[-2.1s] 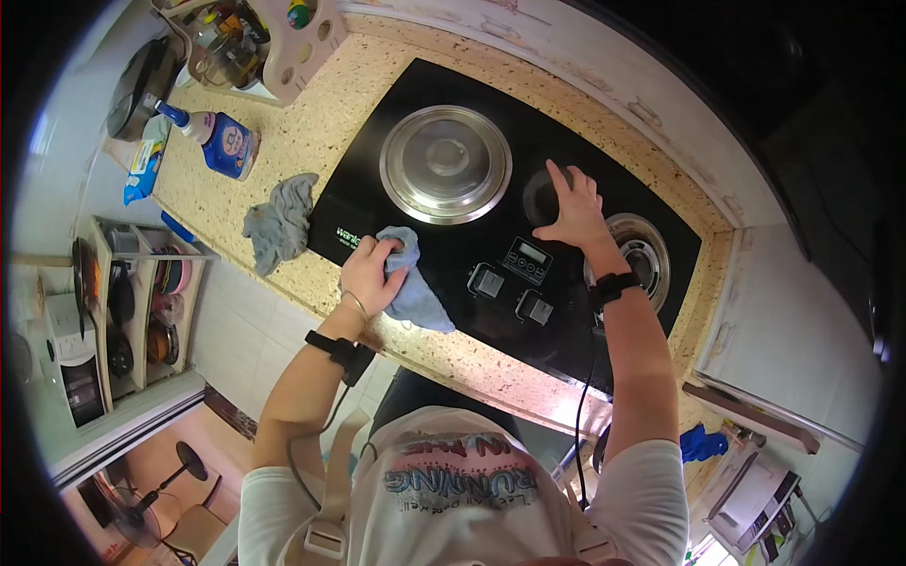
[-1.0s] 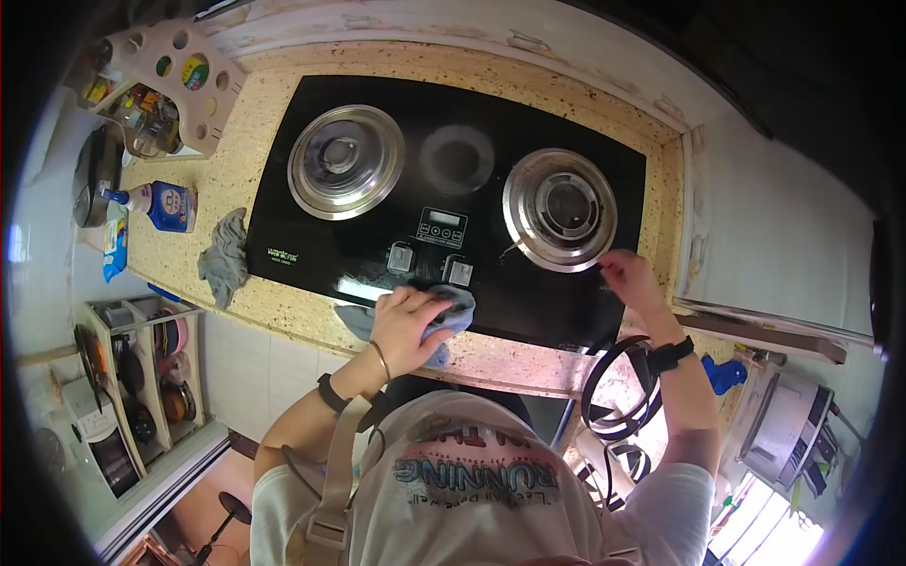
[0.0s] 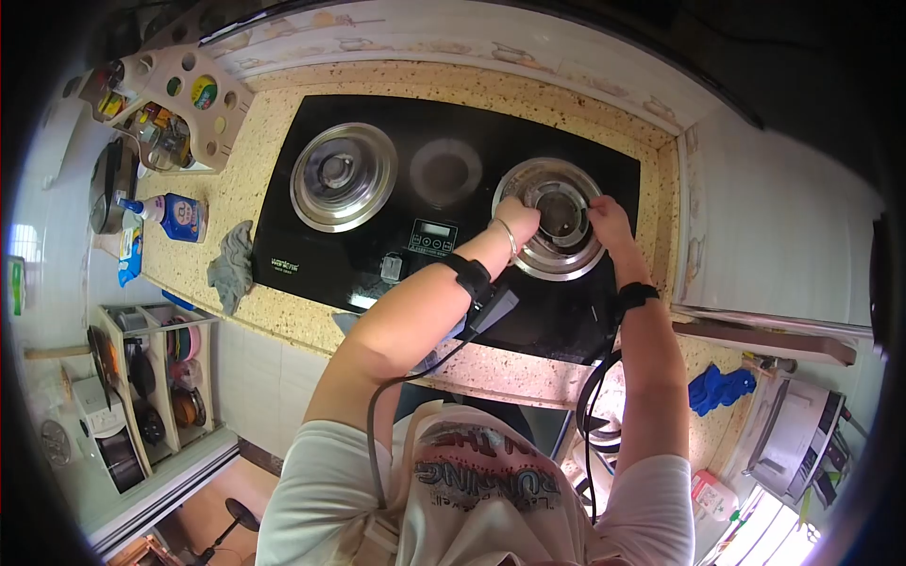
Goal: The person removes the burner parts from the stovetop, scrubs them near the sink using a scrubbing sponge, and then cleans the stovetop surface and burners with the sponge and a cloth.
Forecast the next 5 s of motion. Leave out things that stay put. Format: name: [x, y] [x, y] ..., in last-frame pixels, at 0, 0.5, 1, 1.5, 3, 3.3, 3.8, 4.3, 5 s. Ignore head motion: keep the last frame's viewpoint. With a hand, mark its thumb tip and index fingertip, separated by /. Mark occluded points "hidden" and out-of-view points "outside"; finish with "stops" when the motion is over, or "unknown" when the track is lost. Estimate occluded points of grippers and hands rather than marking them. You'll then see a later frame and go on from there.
light blue cloth: [430, 341] [430, 341] [378, 340] [529, 361] [556, 427] stops
thin metal burner ring: [556, 214] [525, 203] [373, 261] [402, 330] outside outside outside outside outside
left hand: [535, 209]/[529, 207] [472, 196]/[477, 199] [326, 248]/[337, 251] [385, 304]/[395, 312] outside outside outside outside outside
right hand: [587, 210]/[591, 201] [613, 190]/[607, 194] [412, 354]/[380, 332] [532, 378]/[553, 360] outside outside outside outside outside

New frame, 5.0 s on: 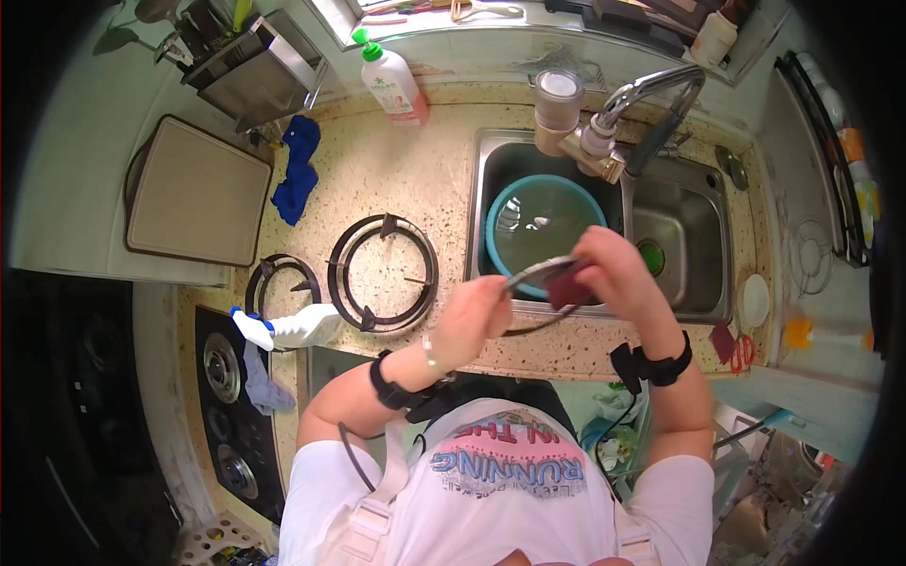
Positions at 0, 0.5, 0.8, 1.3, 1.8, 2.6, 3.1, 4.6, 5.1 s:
thin metal burner ring: [538, 296] [525, 296] [517, 307] [522, 278] [508, 195] [551, 261] [504, 210] [466, 321] [467, 322]
maroon scouring pad: [568, 286] [559, 285] [535, 304] [537, 262] [522, 249] [518, 237] [507, 232] [502, 310] [485, 293]
left hand: [490, 271]/[497, 314] [477, 271]/[476, 314] [494, 273]/[489, 315] [475, 248]/[477, 302] [449, 228]/[477, 268] [545, 340]/[527, 326] [471, 276]/[483, 293] [511, 338]/[448, 298] [507, 337]/[446, 298]
right hand: [568, 278]/[578, 263] [560, 276]/[566, 268] [532, 287]/[544, 271] [534, 231]/[542, 229] [538, 235]/[511, 235] [514, 229]/[511, 236] [509, 237]/[488, 251] [500, 311]/[509, 300] [482, 293]/[491, 287]

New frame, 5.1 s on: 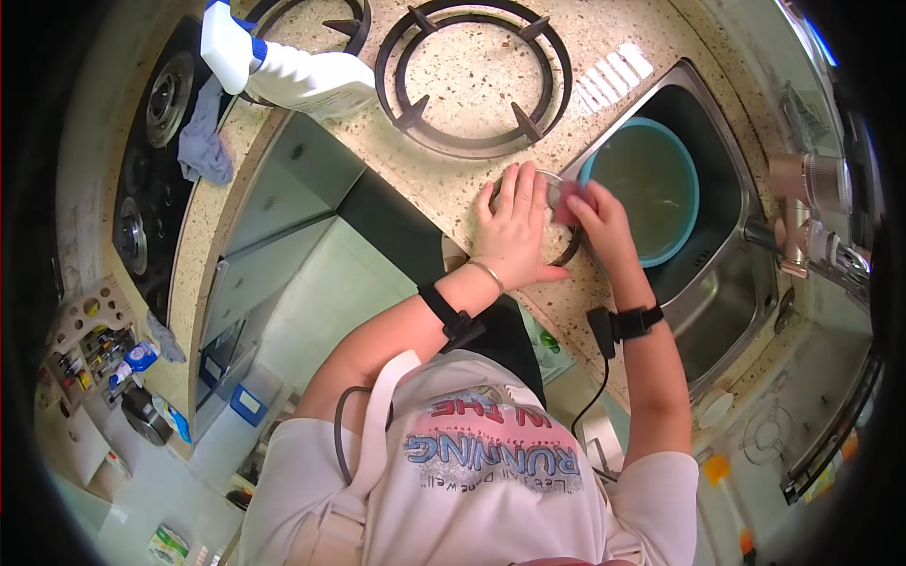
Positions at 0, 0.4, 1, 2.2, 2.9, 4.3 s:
maroon scouring pad: [571, 202] [568, 197] [574, 225] [588, 188] [580, 216] [597, 242]
right hand: [569, 200]/[580, 202] [565, 194]/[576, 199] [572, 217]/[584, 219] [592, 181]/[590, 180] [575, 221]/[587, 205] [585, 225]/[579, 218]

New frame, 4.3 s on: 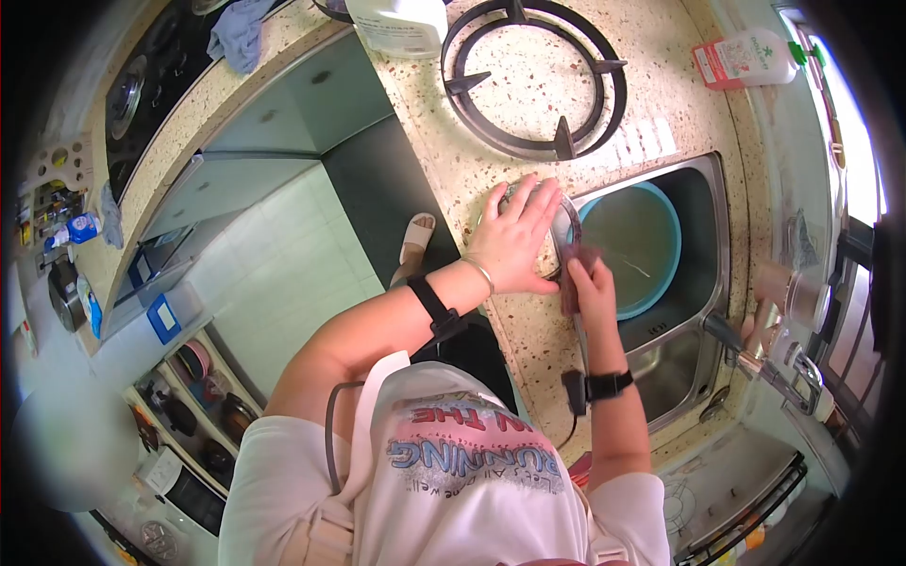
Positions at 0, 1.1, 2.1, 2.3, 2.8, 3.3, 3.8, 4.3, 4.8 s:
thin metal burner ring: [534, 232] [534, 234] [527, 177] [519, 178] [523, 158] [517, 146] stops
maroon scouring pad: [576, 276] [579, 264] [572, 200] [567, 186] [569, 156] [566, 148] [565, 180] [567, 129] [569, 180]
left hand: [551, 285]/[555, 193] [552, 285]/[554, 194] [534, 229]/[555, 134] [527, 237]/[552, 141] [536, 213]/[550, 118] [533, 199]/[545, 108] stops
right hand: [572, 256]/[568, 248] [574, 246]/[569, 238] [571, 187]/[571, 189] [563, 170]/[570, 171] [562, 147]/[586, 160] [563, 141]/[577, 148] [564, 166]/[577, 176] [564, 124]/[579, 139] [568, 160]/[579, 168]

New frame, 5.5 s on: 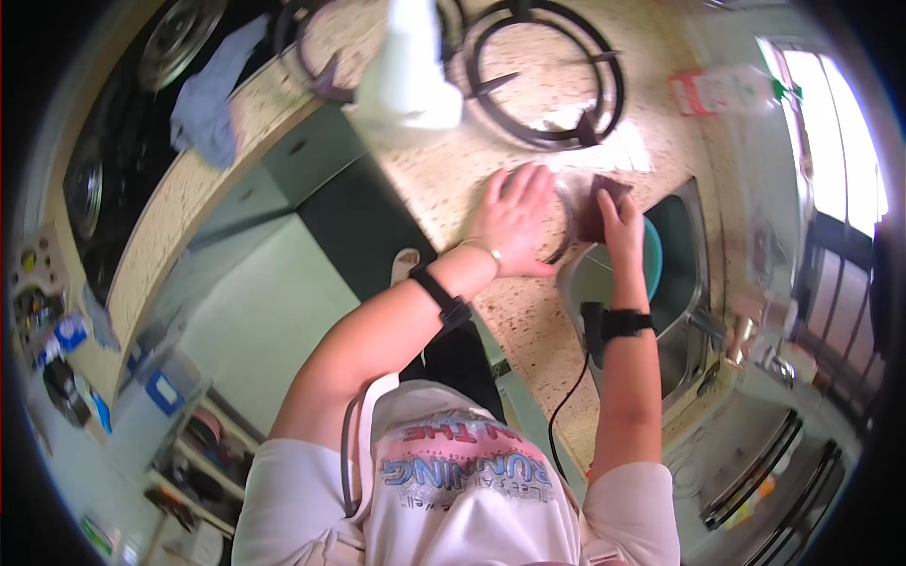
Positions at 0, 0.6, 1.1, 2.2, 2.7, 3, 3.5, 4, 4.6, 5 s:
thin metal burner ring: [525, 218] [550, 226] [548, 223] [527, 226] [525, 224] [526, 226] [521, 228] stops
maroon scouring pad: [604, 207] [621, 139] stops
dark brown sponge block: hidden hidden [806, 298] [582, 261] [587, 243] [584, 247] [590, 234] [573, 268] [586, 249] [583, 226]
left hand: [548, 266]/[547, 176] [554, 269]/[565, 179] [547, 270]/[562, 178] [532, 274]/[552, 183] [528, 276]/[550, 186] [532, 273]/[552, 183] stops
right hand: [595, 194]/[604, 194] [791, 392]/[791, 389] [796, 316]/[813, 304] [562, 278]/[572, 257] [567, 260]/[567, 245] [570, 266]/[568, 251] [579, 249]/[606, 212] [571, 268]/[591, 229] [570, 243]/[605, 203] [559, 233]/[601, 199]

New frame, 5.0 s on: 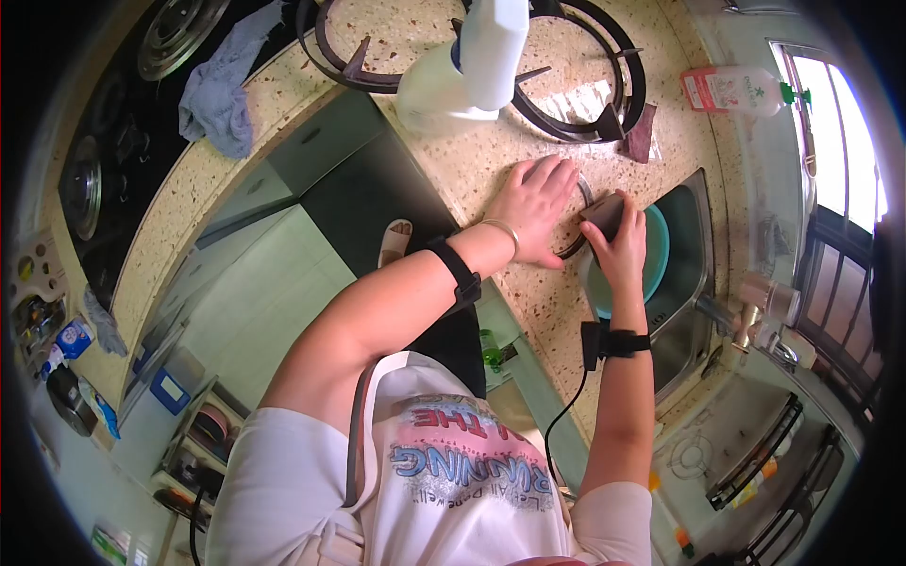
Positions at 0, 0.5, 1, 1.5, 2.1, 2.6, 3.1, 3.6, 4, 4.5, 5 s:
thin metal burner ring: [545, 212] [547, 212] [547, 212] [545, 217] [547, 213] [557, 215] [553, 213] [554, 209] [557, 198] [562, 236] [564, 286]
dark brown sponge block: [604, 216] [607, 207] [613, 204] [610, 216] [604, 172] [613, 254] [608, 215] [608, 199] [607, 187] [622, 235] [636, 233]
left hand: [557, 257]/[572, 172] [557, 258]/[571, 172] [557, 259]/[572, 173] [555, 261]/[572, 174] [559, 262]/[572, 174] [560, 283]/[589, 188] [558, 261]/[587, 180] [558, 261]/[585, 180] [566, 248]/[584, 163] [570, 246]/[584, 180] [589, 221]/[582, 242]
right hand: [582, 223]/[622, 191] [593, 213]/[605, 174] [591, 211]/[621, 185] [585, 223]/[618, 199] [582, 188]/[615, 161] [621, 241]/[635, 227] [595, 214]/[618, 193] [598, 203]/[614, 180] [598, 191]/[614, 166] [602, 239]/[637, 221] [621, 240]/[655, 219]

